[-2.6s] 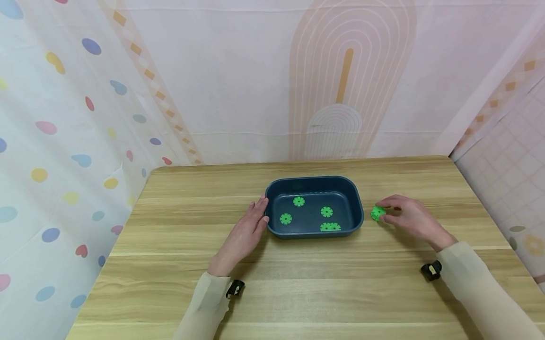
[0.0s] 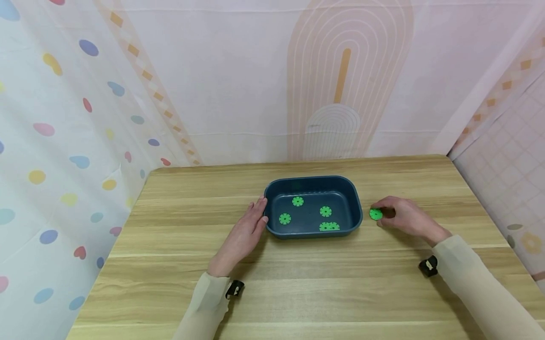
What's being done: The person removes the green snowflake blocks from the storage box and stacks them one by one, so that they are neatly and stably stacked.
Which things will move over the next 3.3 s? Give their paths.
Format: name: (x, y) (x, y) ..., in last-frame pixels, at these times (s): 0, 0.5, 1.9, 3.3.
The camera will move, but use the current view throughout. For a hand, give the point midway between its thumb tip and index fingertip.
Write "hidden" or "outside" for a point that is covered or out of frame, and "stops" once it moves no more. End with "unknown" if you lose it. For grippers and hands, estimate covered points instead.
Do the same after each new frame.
right hand: (360, 214) (362, 210) (325, 196) (274, 194)

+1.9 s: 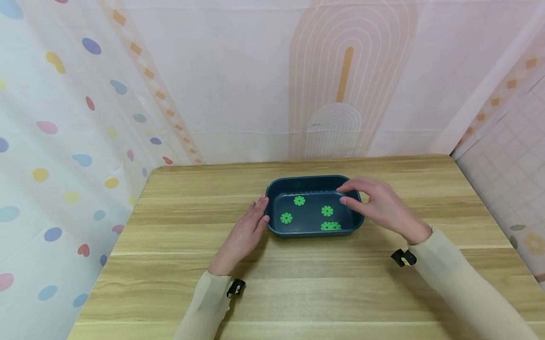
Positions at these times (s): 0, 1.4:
right hand: (326, 196) (276, 193)

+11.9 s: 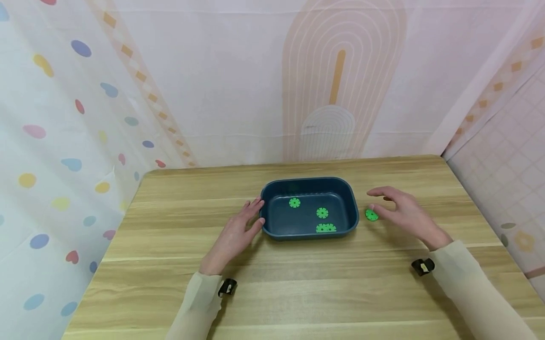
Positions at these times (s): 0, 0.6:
right hand: (355, 200) (323, 206)

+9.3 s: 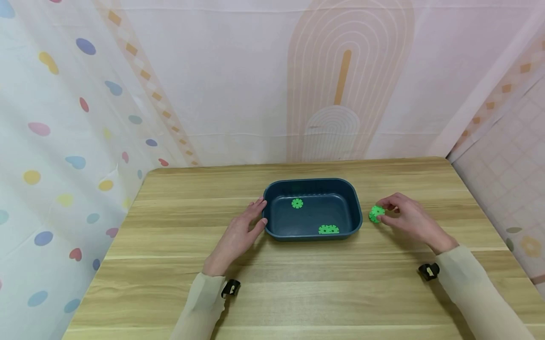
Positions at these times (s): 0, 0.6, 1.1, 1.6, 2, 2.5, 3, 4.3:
right hand: (364, 212) (363, 214) (362, 215) (361, 216) (362, 216) (361, 215) (360, 206) (310, 190)

